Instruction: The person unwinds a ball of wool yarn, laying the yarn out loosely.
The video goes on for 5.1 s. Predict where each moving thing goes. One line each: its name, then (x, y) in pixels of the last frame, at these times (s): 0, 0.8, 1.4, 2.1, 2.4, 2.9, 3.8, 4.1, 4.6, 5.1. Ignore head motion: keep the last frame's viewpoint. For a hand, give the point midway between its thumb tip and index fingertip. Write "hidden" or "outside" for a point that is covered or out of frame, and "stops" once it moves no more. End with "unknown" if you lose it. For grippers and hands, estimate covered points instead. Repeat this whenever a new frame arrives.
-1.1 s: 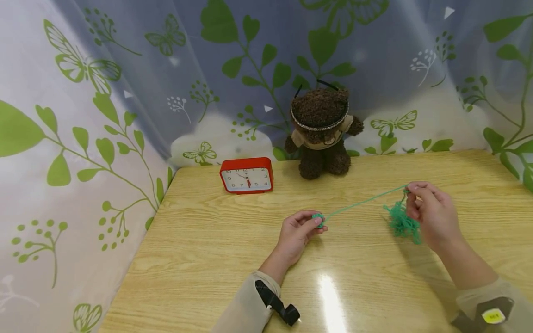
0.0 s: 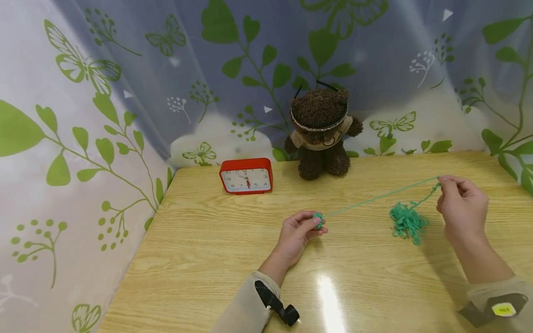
right hand: (430, 179) (395, 191) (348, 209) (340, 234) (343, 231) (355, 218) (370, 205) (372, 203) (365, 203) (379, 194)

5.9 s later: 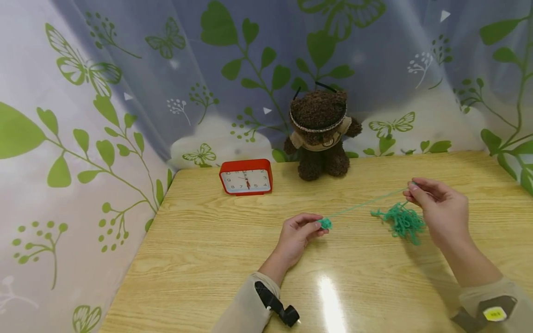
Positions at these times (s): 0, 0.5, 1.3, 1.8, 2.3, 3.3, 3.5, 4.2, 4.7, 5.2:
right hand: (400, 183) (415, 181) (399, 190) (352, 211) (344, 233) (355, 219) (355, 219) (351, 222) (354, 220) (363, 212)

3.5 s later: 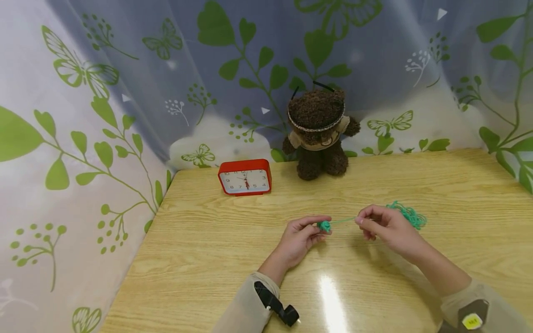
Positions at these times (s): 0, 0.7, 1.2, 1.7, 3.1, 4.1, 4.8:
right hand: (354, 218) (350, 222) (352, 220) (361, 211) (374, 201) (392, 189) (407, 182)

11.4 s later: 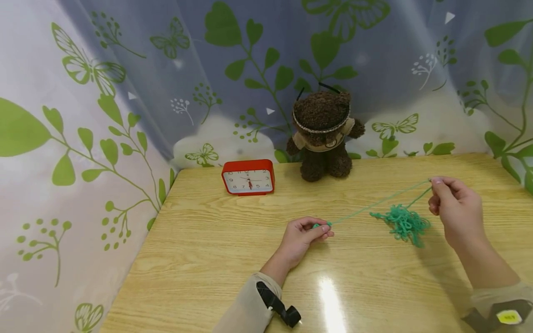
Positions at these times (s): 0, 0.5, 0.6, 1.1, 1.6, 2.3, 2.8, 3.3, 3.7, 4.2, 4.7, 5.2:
right hand: (424, 180) (439, 176) (442, 176) (461, 173) (454, 178) (385, 196) (341, 222) (349, 226) (363, 214) (380, 201) (395, 194) (408, 188)

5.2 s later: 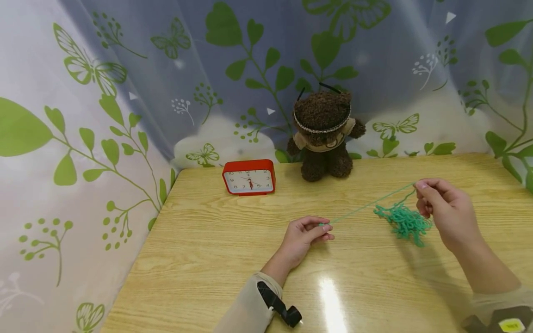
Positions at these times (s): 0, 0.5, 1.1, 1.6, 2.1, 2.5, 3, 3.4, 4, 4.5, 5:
right hand: (409, 188) (425, 180) (439, 174) (448, 171) (459, 169) (468, 168) (436, 180) (444, 178) (382, 192) (340, 229) (346, 233)

